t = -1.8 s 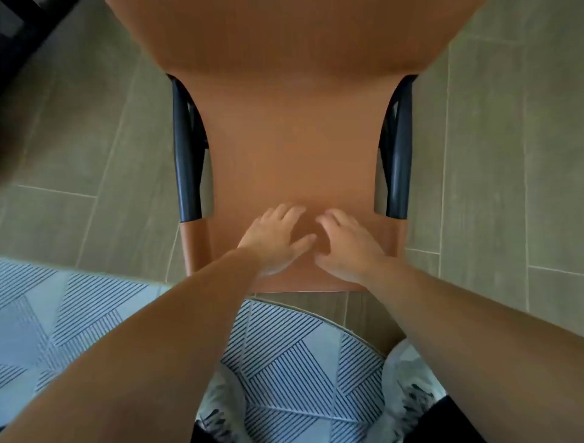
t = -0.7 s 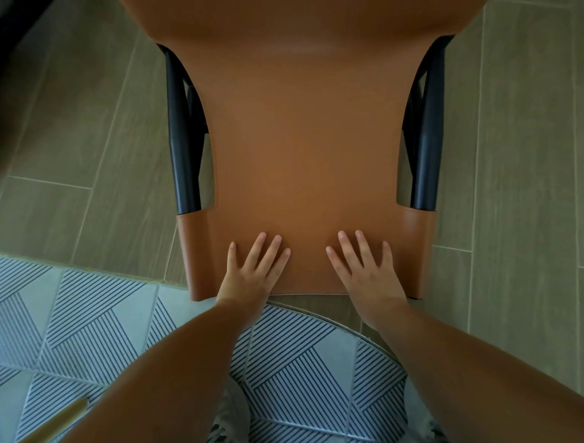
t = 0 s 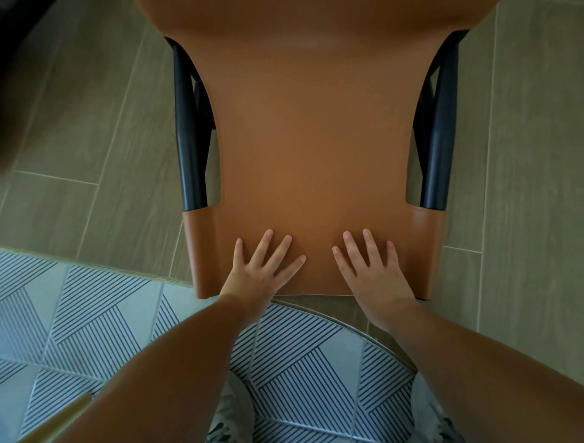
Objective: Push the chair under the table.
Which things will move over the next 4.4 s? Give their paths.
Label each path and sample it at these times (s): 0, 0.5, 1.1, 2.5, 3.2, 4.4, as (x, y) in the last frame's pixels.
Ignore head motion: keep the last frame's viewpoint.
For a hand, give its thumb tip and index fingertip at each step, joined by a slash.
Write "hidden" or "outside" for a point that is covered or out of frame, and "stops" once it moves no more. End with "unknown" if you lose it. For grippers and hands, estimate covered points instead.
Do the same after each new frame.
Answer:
orange leather chair with black frame: (316, 75) (315, 76) (319, 52) hidden hidden hidden
right hand: (355, 293)/(341, 243) (354, 294)/(335, 244) (372, 294)/(341, 242) unknown

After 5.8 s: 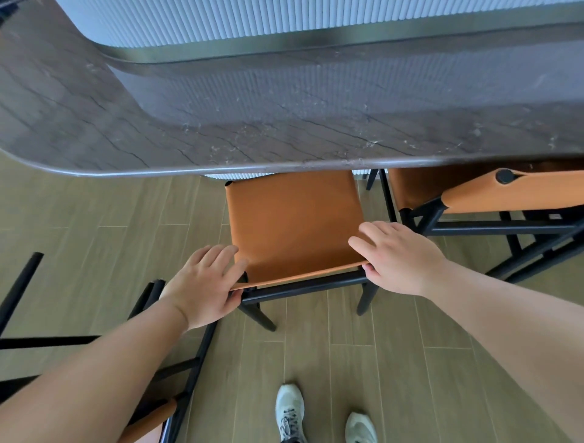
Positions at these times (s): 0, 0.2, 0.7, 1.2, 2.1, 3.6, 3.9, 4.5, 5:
orange leather chair with black frame: (299, 251) (300, 248) (303, 244) (317, 232) (301, 228) (317, 169) (308, 164) (291, 161) (313, 168)
left hand: (237, 291)/(236, 266) (238, 288)/(240, 260) (247, 282)/(256, 241) (266, 255)/(277, 214) (214, 263)/(232, 254) (222, 185)/(230, 166) (210, 172)/(222, 153) (199, 168)/(206, 154) (223, 191)/(237, 174)
right hand: (373, 270)/(365, 248) (369, 277)/(360, 252) (373, 275)/(357, 242) (389, 272)/(377, 237) (391, 260)/(378, 251) (426, 154)/(408, 146) (413, 156)/(397, 148) (382, 151)/(369, 150) (417, 174)/(401, 156)

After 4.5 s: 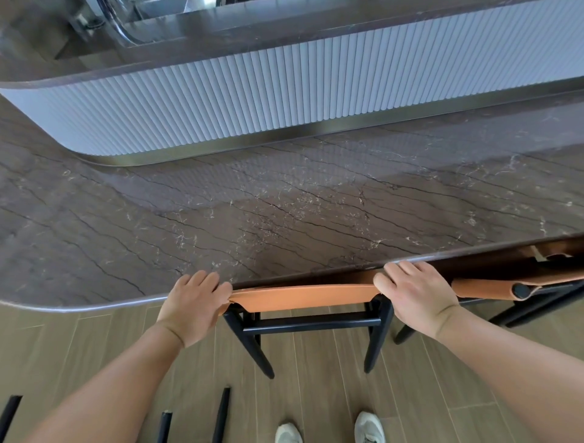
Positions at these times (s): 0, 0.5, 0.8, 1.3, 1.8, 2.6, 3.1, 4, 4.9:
orange leather chair with black frame: (308, 300) (331, 299) (328, 297) (320, 296) (323, 303) (321, 307) (320, 306) (322, 308) (323, 359)
left hand: (209, 311)/(216, 299) (238, 333)/(252, 317) (229, 322)/(241, 311) (223, 317)/(235, 304) (224, 330)/(235, 319) (228, 332)/(236, 323) (231, 334)/(240, 325) (242, 326)/(241, 325) (211, 349)/(228, 334)
right hand: (402, 286)/(387, 282) (435, 293)/(416, 278) (427, 289)/(410, 278) (417, 286)/(402, 282) (419, 301)/(404, 295) (416, 305)/(403, 301) (418, 306)/(404, 301) (417, 307)/(403, 302) (281, 313)/(277, 306)

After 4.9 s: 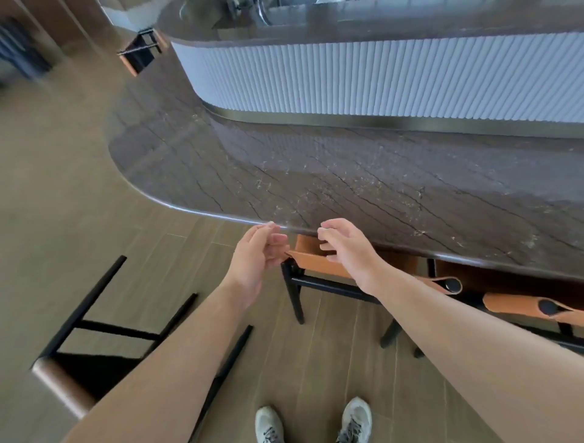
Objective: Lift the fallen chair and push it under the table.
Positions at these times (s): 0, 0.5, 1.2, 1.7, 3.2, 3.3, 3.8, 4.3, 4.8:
orange leather chair with black frame: (105, 375) (105, 375) (105, 375) (105, 375) (105, 375) (105, 375) (105, 375) (105, 375) (146, 411)
left hand: (269, 229)/(280, 230) (109, 320)/(137, 309) outside outside outside outside outside outside outside
right hand: (320, 229)/(319, 226) (186, 289)/(187, 285) outside outside outside outside outside outside outside

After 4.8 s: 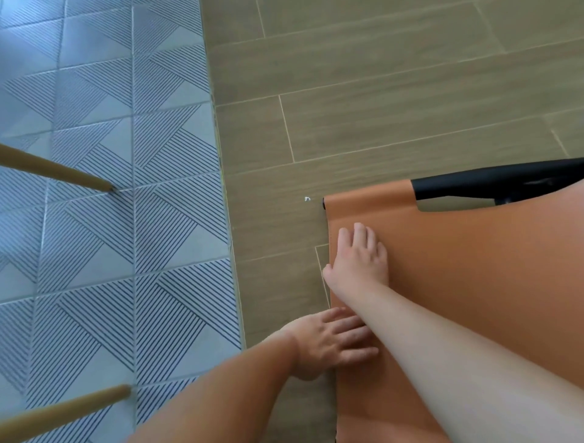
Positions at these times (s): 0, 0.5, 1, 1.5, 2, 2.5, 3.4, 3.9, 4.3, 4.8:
orange leather chair with black frame: (538, 292) (541, 289) (546, 290) (549, 283) outside outside hidden hidden hidden hidden
left hand: (332, 352)/(373, 340) (355, 375)/(383, 384) (361, 369)/(388, 376) (361, 372)/(387, 375) (425, 413)/(450, 414) unknown
right hand: (332, 261)/(343, 231) (325, 261)/(342, 212) (323, 271)/(338, 213) (327, 266)/(329, 213) (369, 242)/(349, 183) unknown

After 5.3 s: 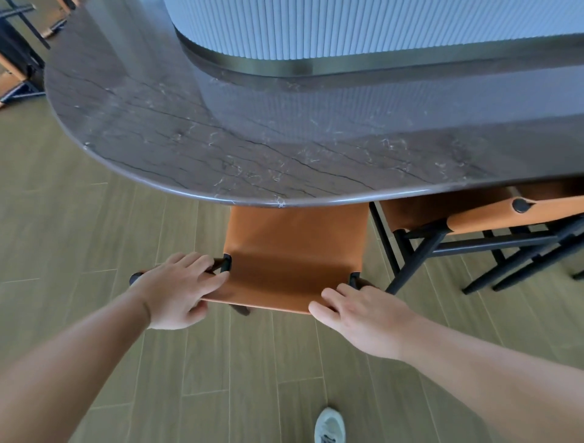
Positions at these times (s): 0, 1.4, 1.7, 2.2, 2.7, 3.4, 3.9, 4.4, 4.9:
orange leather chair with black frame: (290, 265) (280, 236) (276, 222) (287, 212) (307, 213) (307, 217) (313, 217) (320, 219) (325, 225)
left hand: (197, 310)/(216, 281) (184, 250)/(213, 242) (190, 222)/(222, 214) (196, 225)/(228, 207) (217, 247)/(253, 220) (216, 244)/(249, 218) (217, 249)/(251, 225) (225, 253)/(256, 233) (235, 245)/(264, 229)
right hand: (360, 316)/(326, 306) (354, 282)/(332, 259) (360, 253)/(339, 230) (370, 241)/(350, 217) (405, 233)/(380, 215) (402, 239)/(377, 225) (401, 234)/(382, 223) (409, 231)/(390, 219) (404, 233)/(389, 216)

